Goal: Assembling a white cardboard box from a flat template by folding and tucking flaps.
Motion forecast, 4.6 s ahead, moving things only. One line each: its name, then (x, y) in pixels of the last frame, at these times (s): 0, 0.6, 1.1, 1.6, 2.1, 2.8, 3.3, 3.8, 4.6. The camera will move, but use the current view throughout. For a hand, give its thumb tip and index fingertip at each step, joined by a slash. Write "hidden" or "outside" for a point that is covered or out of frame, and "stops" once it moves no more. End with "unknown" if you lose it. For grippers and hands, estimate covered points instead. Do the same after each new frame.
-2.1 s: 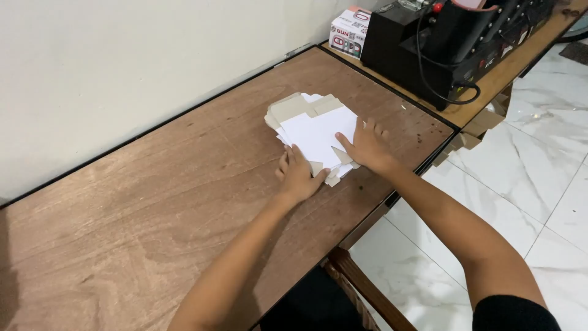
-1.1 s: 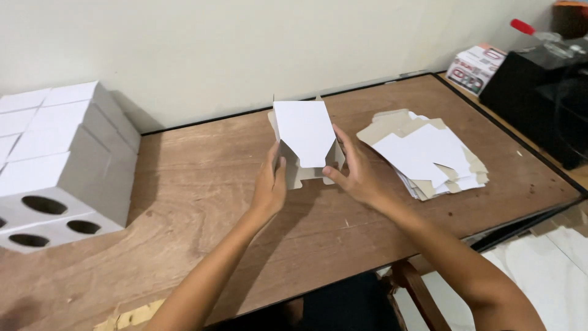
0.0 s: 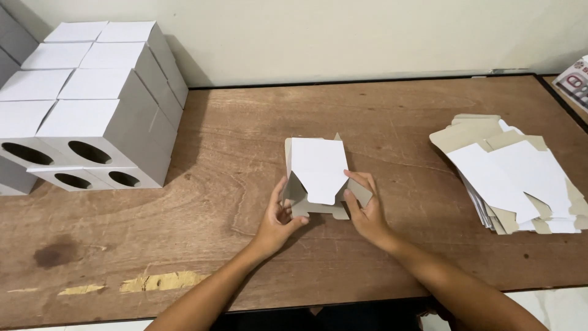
white cardboard box template: (318, 174) (310, 184) (302, 178) (306, 173) (318, 178) (308, 193) (314, 219) (321, 231) (319, 217)
left hand: (307, 222)/(282, 181) (299, 209)/(292, 191) (280, 195)/(285, 196) (292, 201)/(290, 202) (315, 224)/(300, 213) (295, 244)/(269, 170) (289, 239)/(286, 195) (278, 259)/(259, 193) (308, 243)/(303, 231)
right hand: (349, 191)/(346, 172) (349, 207)/(342, 195) (336, 217)/(358, 192) (330, 215)/(324, 210) (335, 204)/(324, 208) (344, 220)/(368, 245) (339, 237)/(359, 190) (345, 255)/(355, 196) (350, 231)/(341, 221)

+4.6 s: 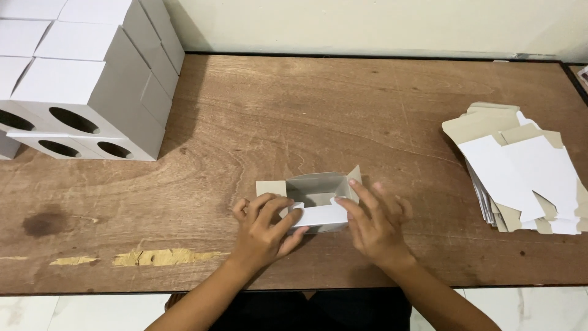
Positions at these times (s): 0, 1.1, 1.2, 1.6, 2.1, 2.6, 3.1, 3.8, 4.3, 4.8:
left hand: (305, 226)/(299, 213) (306, 228)/(303, 214) (309, 225)/(301, 217) (305, 221)/(295, 230) (306, 224)/(306, 231) (314, 226)/(314, 236) (308, 221)/(302, 227) (308, 225)/(299, 226) (306, 224)/(293, 235) (303, 218)/(300, 218)
right hand: (348, 215)/(339, 205) (338, 218)/(335, 206) (336, 220)/(335, 207) (334, 219)/(331, 219) (326, 226)/(324, 222) (324, 226)/(327, 230) (327, 223)/(328, 225) (328, 226)/(333, 226) (326, 226)/(330, 228) (332, 217)/(333, 209)

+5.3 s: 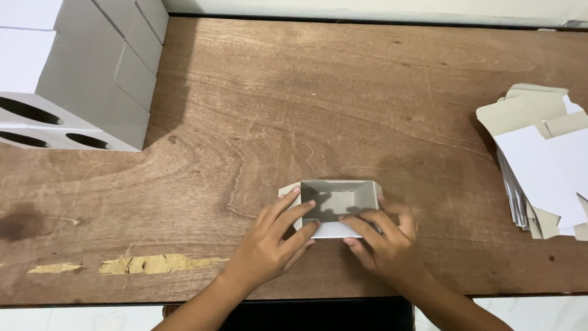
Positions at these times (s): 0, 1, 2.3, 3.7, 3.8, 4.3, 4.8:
white cardboard box template: (338, 208) (337, 211) (338, 215) (338, 216) (336, 221) stops
left hand: (314, 237)/(315, 226) (318, 236)/(302, 245) (323, 242)/(320, 247) (323, 245)/(329, 246) (327, 250)/(323, 252) (327, 251)/(327, 246) (328, 251)/(320, 250)
right hand: (347, 237)/(344, 219) (344, 236)/(344, 238) (340, 243)/(345, 244) (339, 247)/(341, 239) (337, 248)/(345, 249) (339, 248)/(344, 249) (336, 252)/(343, 251)

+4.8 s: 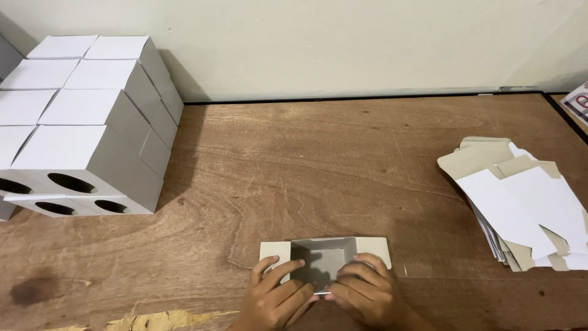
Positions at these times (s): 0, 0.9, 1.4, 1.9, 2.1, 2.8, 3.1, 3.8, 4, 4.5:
white cardboard box template: (323, 264) (319, 259) (314, 252) (325, 270) (325, 273) (318, 265) (322, 264) (322, 258) (319, 253) (305, 243)
left hand: (318, 290)/(311, 290) (313, 283)/(314, 286) (317, 285)/(309, 276) outside/(296, 290) outside/(301, 292) (294, 288)/(275, 270) (303, 297)/(300, 268) (310, 297)/(292, 272) (311, 286)/(285, 285) (308, 280)/(287, 244)
right hand: (326, 291)/(333, 290) (326, 288)/(329, 281) (322, 279)/(329, 272) (353, 277)/(351, 284) (332, 273)/(323, 272) (351, 280)/(363, 246) (369, 312)/(351, 282) (343, 275)/(344, 270) (351, 269)/(349, 265) (377, 255)/(338, 249)

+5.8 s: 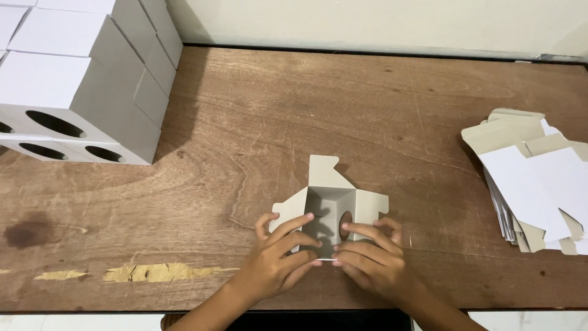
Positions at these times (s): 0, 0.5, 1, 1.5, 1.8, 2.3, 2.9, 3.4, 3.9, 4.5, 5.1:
left hand: (322, 264)/(312, 262) (323, 260)/(319, 265) (322, 259)/(299, 259) (325, 260)/(300, 257) (323, 263)/(296, 260) (320, 260)/(298, 260) (322, 256)/(319, 262) (323, 256)/(314, 257) (321, 267)/(308, 255) (318, 256)/(315, 259) (327, 258)/(323, 263)

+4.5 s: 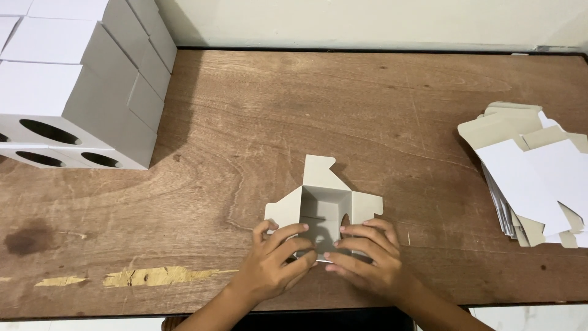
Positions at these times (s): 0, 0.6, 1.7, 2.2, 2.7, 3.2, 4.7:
white cardboard box template: (326, 223) (326, 226) (322, 216) (314, 213) (311, 210) (313, 220) (317, 216)
left hand: (314, 256)/(311, 259) (322, 258)/(318, 263) (307, 267)/(282, 245) (283, 274)/(265, 235) (294, 281)/(281, 260) (295, 279)/(288, 266) (306, 237)/(302, 243)
right hand: (324, 264)/(328, 256) (324, 264)/(329, 262) (345, 249)/(342, 227) (348, 259)/(350, 263) (327, 264)/(334, 240) (365, 236)/(344, 242) (338, 236)/(333, 241)

